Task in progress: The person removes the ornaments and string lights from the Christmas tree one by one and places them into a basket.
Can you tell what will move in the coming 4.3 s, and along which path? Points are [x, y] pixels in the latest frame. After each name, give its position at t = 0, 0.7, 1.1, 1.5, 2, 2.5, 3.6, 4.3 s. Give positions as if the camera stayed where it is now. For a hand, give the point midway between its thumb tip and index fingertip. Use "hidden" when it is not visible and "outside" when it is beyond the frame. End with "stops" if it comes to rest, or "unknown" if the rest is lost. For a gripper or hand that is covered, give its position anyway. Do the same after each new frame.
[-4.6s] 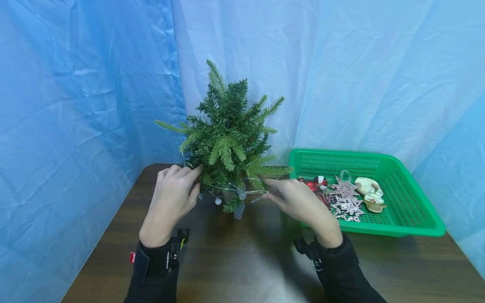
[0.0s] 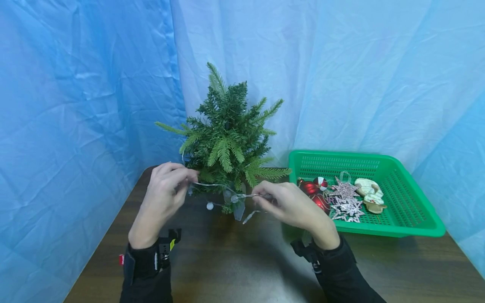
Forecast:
clear string lights with battery box: [226, 194] [224, 207] [222, 208] [218, 208] [213, 209] [207, 206] [187, 201] [192, 202]
left hand: [192, 180] [186, 193] [191, 183] [185, 183] [183, 182] [176, 176] [155, 177] [168, 188]
right hand: [251, 199] [249, 205] [244, 207] [239, 207] [235, 209] [234, 209] [219, 206] [220, 201]

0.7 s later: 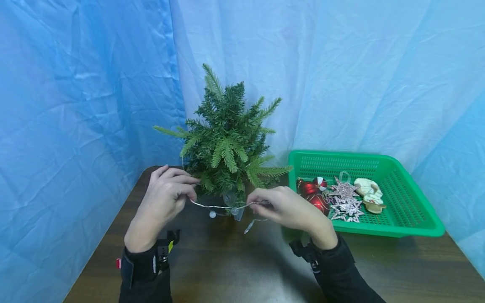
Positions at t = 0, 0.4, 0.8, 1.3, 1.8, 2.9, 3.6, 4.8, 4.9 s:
clear string lights with battery box: [224, 207] [222, 208] [217, 208] [212, 209] [206, 206] [187, 201] [191, 202] [225, 215] [230, 216]
left hand: [185, 193] [190, 183] [185, 183] [182, 182] [175, 177] [155, 177] [167, 188] [229, 212] [229, 211]
right hand: [248, 206] [243, 207] [238, 207] [234, 209] [234, 209] [218, 206] [219, 202] [226, 196] [226, 196]

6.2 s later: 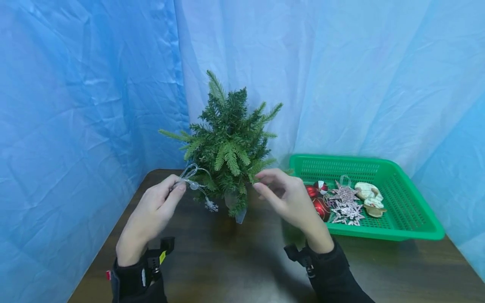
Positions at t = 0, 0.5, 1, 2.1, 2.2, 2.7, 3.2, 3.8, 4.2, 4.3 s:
clear string lights with battery box: [193, 181] [155, 168] [173, 180] [175, 171] [174, 171] [168, 165] [157, 149] [158, 121] [171, 109] [172, 106]
left hand: [181, 189] [152, 169] [172, 167] [182, 159] [180, 159] [173, 149] [165, 134] [168, 102] [178, 93] [179, 92]
right hand: [253, 183] [278, 169] [277, 168] [264, 162] [263, 161] [261, 168] [266, 161] [268, 153] [274, 137] [275, 135]

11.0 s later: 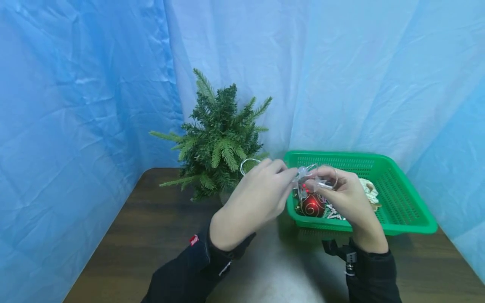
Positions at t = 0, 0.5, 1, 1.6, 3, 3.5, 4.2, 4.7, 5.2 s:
clear string lights with battery box: [303, 176] [277, 193] [268, 197] [263, 195] [249, 195] [241, 198] [223, 198] [225, 198] [298, 184]
left hand: [293, 179] [269, 195] [260, 200] [255, 200] [240, 193] [234, 199] [216, 193] [223, 192] [293, 175]
right hand: [304, 182] [296, 187] [292, 187] [291, 186] [278, 194] [263, 204] [254, 219] [284, 206] [356, 207]

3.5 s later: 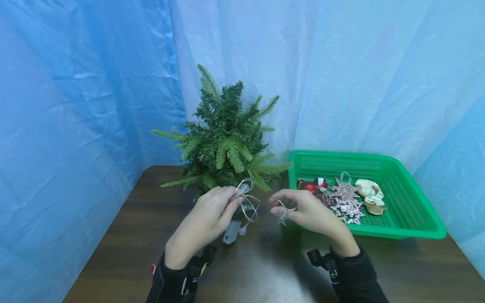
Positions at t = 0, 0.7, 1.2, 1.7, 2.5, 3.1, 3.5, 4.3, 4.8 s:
clear string lights with battery box: [246, 200] [227, 200] [230, 201] [308, 188] [374, 179] [354, 188] [357, 186] [337, 203] [340, 213]
left hand: [238, 201] [220, 195] [227, 194] [303, 179] [394, 147] [380, 159] [373, 168] [357, 190] [348, 202]
right hand: [267, 206] [258, 221] [290, 209] [363, 211] [373, 222] stops

